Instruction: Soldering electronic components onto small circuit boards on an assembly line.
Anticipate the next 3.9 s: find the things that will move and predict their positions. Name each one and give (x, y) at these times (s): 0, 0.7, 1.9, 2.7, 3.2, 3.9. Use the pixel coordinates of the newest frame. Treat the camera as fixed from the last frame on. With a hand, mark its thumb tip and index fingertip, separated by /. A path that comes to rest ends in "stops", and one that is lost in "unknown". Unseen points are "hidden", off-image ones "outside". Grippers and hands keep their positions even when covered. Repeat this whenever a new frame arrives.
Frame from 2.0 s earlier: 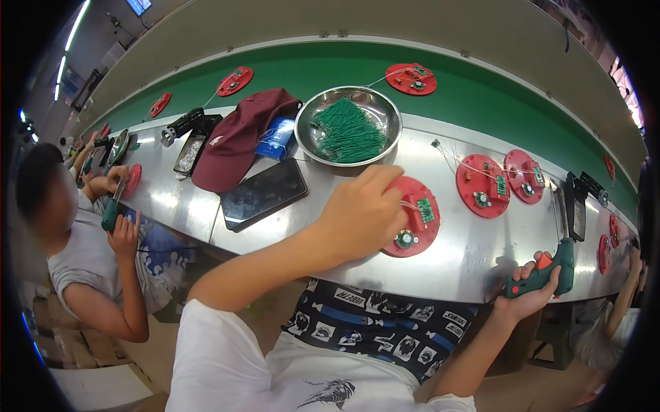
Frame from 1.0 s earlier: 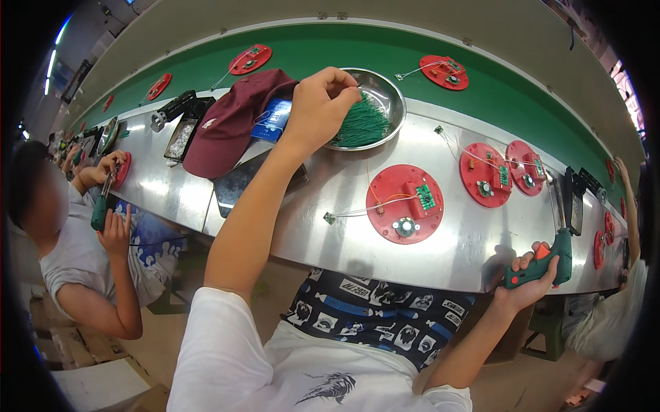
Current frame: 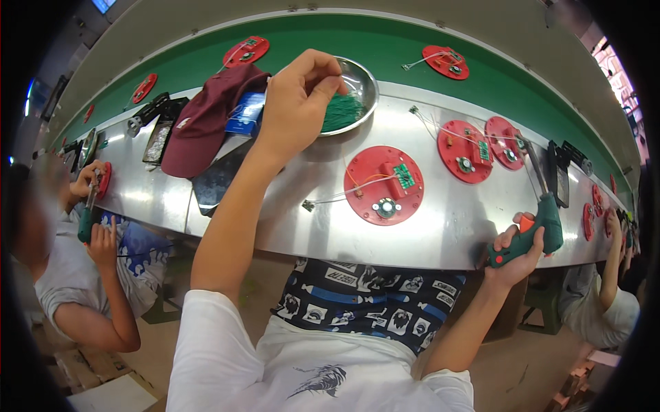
green soldering gun: (546, 222) (498, 242) (498, 234) (523, 214) (522, 214) (493, 229)
thin green wire: (343, 80) (394, 180) (394, 181) (394, 178) (375, 171) (362, 168)
left hand: (336, 81)/(338, 77) (383, 196)/(385, 188) (382, 196)/(385, 186) (380, 199)/(384, 192) (365, 182)/(367, 174) (354, 182)/(356, 172)
right hand: (542, 229)/(526, 215) (478, 265)/(482, 233) (483, 257)/(484, 223) (521, 226)/(498, 217) (520, 227)/(500, 213) (476, 248)/(474, 214)

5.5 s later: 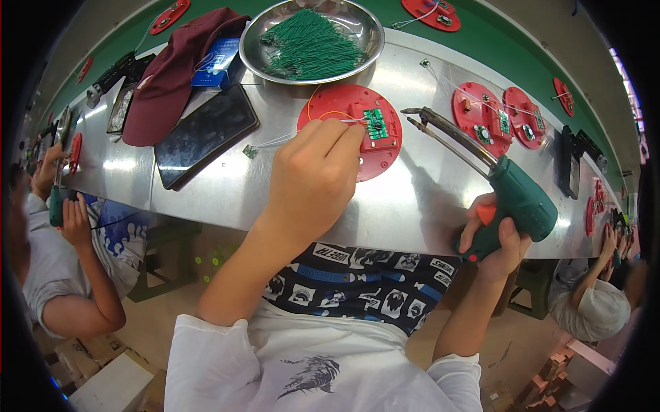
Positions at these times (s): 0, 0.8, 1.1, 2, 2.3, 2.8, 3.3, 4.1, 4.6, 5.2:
green soldering gun: (520, 198) (570, 212) (574, 228) (572, 236) (570, 229) (569, 225) (569, 225) (572, 224) (507, 214) (509, 205)
red disc with circuit board: (350, 132) (366, 134) (449, 101) (507, 7) stops
red disc with circuit board: (431, 11) (431, 11) (431, 11) (506, 52) (402, 139) (380, 139) stops
left hand: (353, 145)/(359, 130) (370, 138)/(346, 103) (434, 102)/(416, 61) (494, 32)/(480, 33) (390, 134)/(382, 125) (303, 30)/(305, 26) (334, 49)/(337, 51) (377, 96)/(382, 86) (379, 146)/(377, 142) (375, 145)/(377, 135)
right hand: (509, 219)/(497, 178) (562, 221)/(544, 200) (570, 233)/(557, 214) (568, 236)/(554, 217) (567, 233)/(557, 214) (567, 227)/(556, 210) (567, 226)/(555, 209) (565, 230)/(552, 208) (481, 232)/(487, 205) (489, 232)/(484, 196)

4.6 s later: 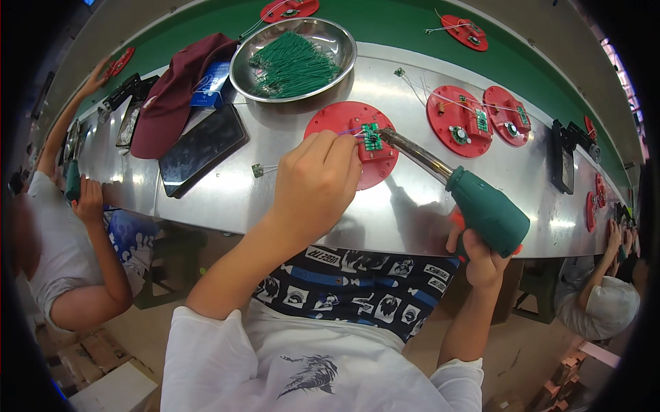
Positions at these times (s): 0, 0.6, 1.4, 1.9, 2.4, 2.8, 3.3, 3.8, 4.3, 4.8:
green soldering gun: (487, 210) (488, 201) (499, 200) (491, 206) (490, 201) (523, 200) (537, 182) (541, 176) (554, 192) (550, 192)
left hand: (353, 153)/(351, 149) (350, 152)/(351, 143) (353, 153)/(354, 143) (353, 155)/(356, 140) (353, 153)/(358, 139) (354, 152)/(357, 140) (353, 153)/(354, 145) (368, 163)/(365, 153) (368, 158)/(365, 154) (347, 139)/(344, 123)
right hand: (461, 231)/(465, 203) (468, 229)/(462, 195) (477, 227)/(478, 187) (469, 233)/(471, 196) (471, 228)/(467, 194) (506, 226)/(498, 186) (530, 192)/(506, 178) (534, 188)/(518, 179) (545, 191)/(525, 185) (543, 192)/(524, 179)

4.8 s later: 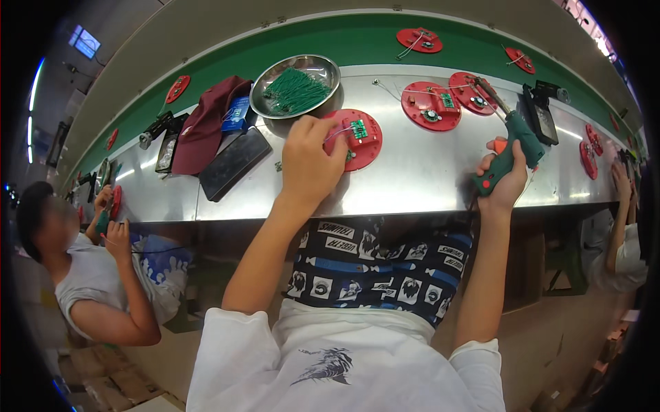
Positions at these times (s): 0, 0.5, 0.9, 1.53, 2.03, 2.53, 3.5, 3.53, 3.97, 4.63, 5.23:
green soldering gun: (523, 140) (522, 150) (531, 173) (539, 176) (534, 166) (533, 160) stops
red disc with circuit board: (350, 139) (365, 115) (369, 42) (404, 31) stops
red disc with circuit board: (419, 40) (419, 40) (419, 40) (435, 28) (356, 151) (349, 149) stops
left hand: (339, 139)/(335, 128) (358, 120)/(359, 81) (371, 38)/(362, 19) (429, 12)/(422, 16) (352, 145)/(347, 142) (304, 96)/(301, 93) (300, 87)/(297, 86) (300, 87)/(297, 86) (301, 82)/(297, 81) (296, 79)/(298, 76) (291, 85)/(292, 81)
right hand: (516, 141)/(496, 138) (516, 150)/(498, 144) (521, 168)/(508, 156) (527, 174)/(514, 160) (524, 167)/(509, 155) (526, 162)/(508, 153) stops

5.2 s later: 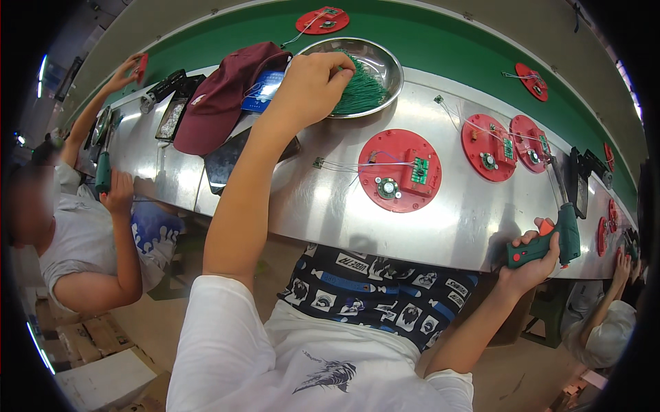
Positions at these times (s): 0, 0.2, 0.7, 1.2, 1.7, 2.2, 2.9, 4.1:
green soldering gun: (565, 233) (565, 232) (565, 232) (533, 252) (506, 262) (507, 257) (518, 260) (506, 255)
thin green wire: hidden hidden (338, 69) (404, 170) (403, 171) (403, 173) (403, 172) (412, 170)
left hand: (349, 73)/(350, 68) (343, 74)/(345, 73) (332, 62)/(340, 56) (378, 176)/(393, 166) (379, 182)/(391, 170) (380, 182)/(391, 172) (382, 186)/(391, 173) (398, 181)/(403, 172)
right hand: (557, 234)/(546, 219) (556, 234)/(545, 219) (555, 233)/(544, 218) (515, 265)/(515, 230) (479, 279)/(483, 245) (481, 275)/(487, 243) (496, 276)/(497, 244) (485, 272)/(489, 239)

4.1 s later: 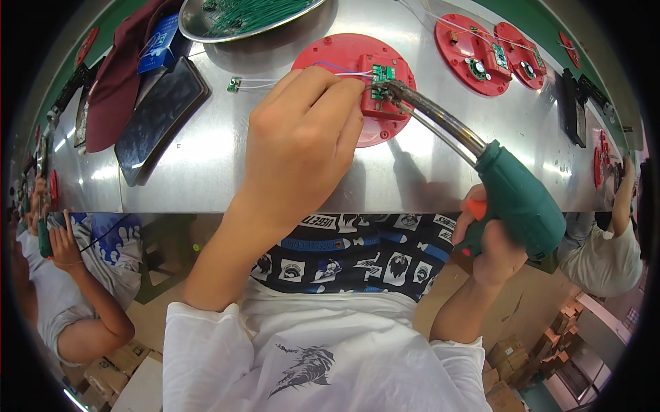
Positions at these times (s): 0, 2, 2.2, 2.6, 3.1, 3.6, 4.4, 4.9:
green soldering gun: (519, 199) (581, 203) (582, 194) (582, 179) (580, 176) (581, 172) stops
red disc with circuit board: hidden outside (494, 8) (349, 96) stops
left hand: (351, 105)/(357, 91) outside outside (333, 65)/(322, 56) (268, 2)/(270, 1) outside (285, 0)/outside outside
right hand: (494, 224)/(491, 174) (575, 199)/(563, 176) (576, 192)/(563, 170) (578, 179)/(563, 159) (576, 171)/(559, 156) stops

